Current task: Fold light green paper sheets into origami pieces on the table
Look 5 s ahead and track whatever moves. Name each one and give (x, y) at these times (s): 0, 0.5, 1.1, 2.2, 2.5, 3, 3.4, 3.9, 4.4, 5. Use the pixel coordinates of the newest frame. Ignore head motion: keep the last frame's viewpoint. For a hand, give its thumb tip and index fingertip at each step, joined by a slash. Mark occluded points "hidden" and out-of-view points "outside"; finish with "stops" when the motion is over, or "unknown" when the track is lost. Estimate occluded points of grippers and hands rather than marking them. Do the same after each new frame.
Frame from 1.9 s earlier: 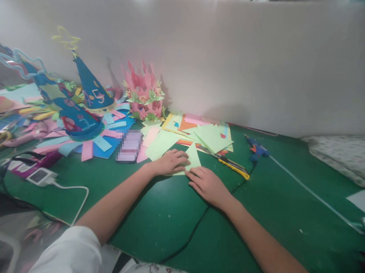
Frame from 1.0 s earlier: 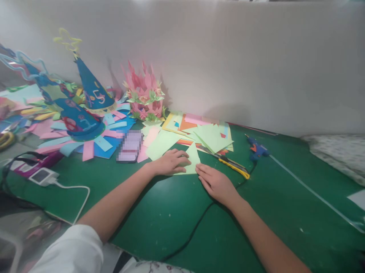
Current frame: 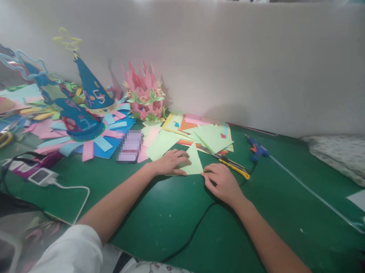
yellow utility knife: (231, 165) (231, 165) (231, 165) (231, 165) (231, 165) (229, 164) (224, 163) (219, 170) (218, 170) (223, 173)
left hand: (187, 176)/(191, 164) (186, 166)/(190, 164) (185, 165)/(190, 164) (181, 168)/(190, 165) (182, 165)/(190, 165) (187, 173)/(192, 161) (184, 172)/(195, 161) (184, 172)/(195, 165) (185, 167)/(194, 169) (187, 167)/(195, 167)
right hand: (205, 175)/(203, 179) (207, 175)/(201, 178) (192, 180)/(185, 178) (169, 181)/(166, 178) (169, 186)/(162, 180) (225, 164)/(222, 157) (227, 164)/(220, 156) (223, 172)/(212, 166) (216, 171)/(208, 167) (218, 173)/(209, 169)

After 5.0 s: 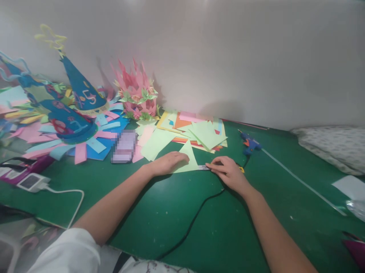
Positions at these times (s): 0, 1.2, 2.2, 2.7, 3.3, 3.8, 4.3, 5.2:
yellow utility knife: (217, 168) (215, 169) (211, 170) (217, 168) (207, 171) (204, 172) (201, 173) (198, 175)
left hand: (182, 164)/(190, 163) (177, 164)/(186, 166) (178, 164)/(183, 168) (180, 163)/(183, 167) (179, 162)/(186, 165) (175, 162)/(187, 165) stops
right hand: (212, 168)/(204, 165) (210, 170)/(202, 166) (205, 172)/(198, 169) (213, 168)/(205, 165) (200, 170)/(196, 167) (198, 173)/(193, 170) (196, 174)/(191, 171) (192, 176)/(188, 173)

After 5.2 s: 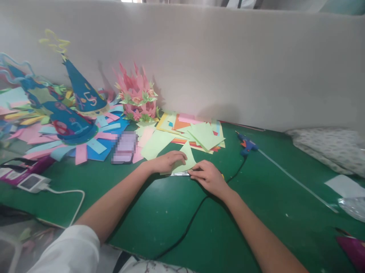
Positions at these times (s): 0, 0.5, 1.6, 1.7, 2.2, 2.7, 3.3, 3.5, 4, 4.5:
yellow utility knife: (197, 174) (201, 171) (193, 175) (192, 175) (200, 176) (223, 160) (240, 160) (241, 160) (249, 163) (249, 163)
left hand: (173, 163)/(185, 165) (177, 162)/(186, 165) (181, 165)/(187, 166) (181, 165)/(187, 167) (182, 167)/(186, 166) (186, 179)/(188, 152) (186, 177)/(192, 151) (186, 178)/(192, 152) (188, 167)/(187, 152) (180, 155)/(180, 144)
right hand: (191, 176)/(187, 173) (196, 173)/(192, 170) (184, 176)/(180, 173) (184, 176)/(180, 173) (200, 177)/(194, 174) (221, 159)/(216, 155) (242, 159)/(235, 152) (241, 156)/(238, 153) (213, 160)/(211, 152) (201, 165)/(202, 154)

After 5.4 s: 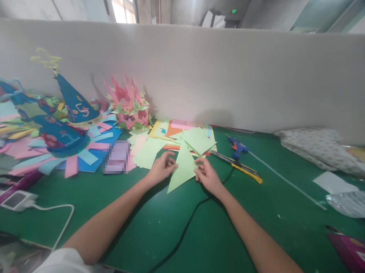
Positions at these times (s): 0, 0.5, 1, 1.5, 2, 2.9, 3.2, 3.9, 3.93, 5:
light green paper sheet: (183, 167) (184, 174) (185, 177) (179, 175) (181, 187) (179, 183) (180, 180) (178, 168) (179, 168) (176, 164)
left hand: (178, 165)/(175, 156) (186, 177)/(181, 157) (174, 177)/(177, 150) (169, 167)/(171, 155) (172, 183)/(183, 170) (174, 172)/(178, 167) (175, 171)/(178, 165) (171, 161)/(173, 159) (172, 162)/(174, 160) (175, 163)/(169, 158)
right hand: (195, 168)/(195, 163) (192, 172)/(196, 166) (194, 173)/(198, 172) (196, 173)/(192, 174) (197, 171)/(195, 172) (229, 187)/(233, 196) (206, 180)/(201, 177) (195, 175)/(189, 174) (195, 174)/(190, 173) (196, 171)/(192, 169)

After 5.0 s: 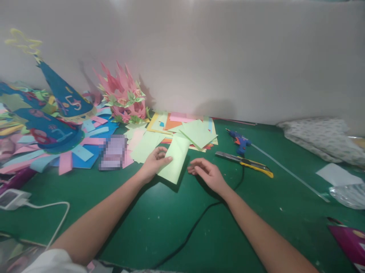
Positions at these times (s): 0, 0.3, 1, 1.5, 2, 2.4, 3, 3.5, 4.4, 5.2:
light green paper sheet: (175, 159) (177, 162) (184, 174) (185, 176) (185, 175) (186, 175) (188, 182) (179, 171) stops
left hand: (174, 158)/(167, 152) (177, 160)/(174, 151) (183, 168)/(176, 159) (182, 171)/(174, 165) (182, 172)/(175, 165) (182, 172)/(174, 165) (184, 174)/(185, 168) (175, 165)/(177, 159) (172, 165)/(176, 160) (169, 195)/(177, 161)
right hand: (196, 166)/(192, 164) (199, 161)/(195, 167) (187, 170)/(197, 162) (189, 167)/(199, 160) (188, 167)/(199, 160) (189, 168)/(199, 160) (193, 163)/(197, 156) (186, 170)/(183, 164) (180, 182)/(172, 177) (179, 183)/(173, 177)

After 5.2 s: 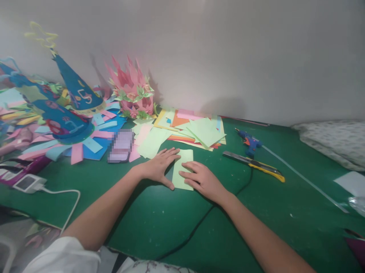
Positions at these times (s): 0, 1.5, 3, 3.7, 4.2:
left hand: (174, 191)/(184, 158) (178, 179)/(182, 158) (186, 184)/(186, 161) stops
right hand: (185, 180)/(178, 174) (185, 180)/(178, 174) (194, 165)/(192, 167) (191, 188)/(191, 164) (191, 182)/(193, 162)

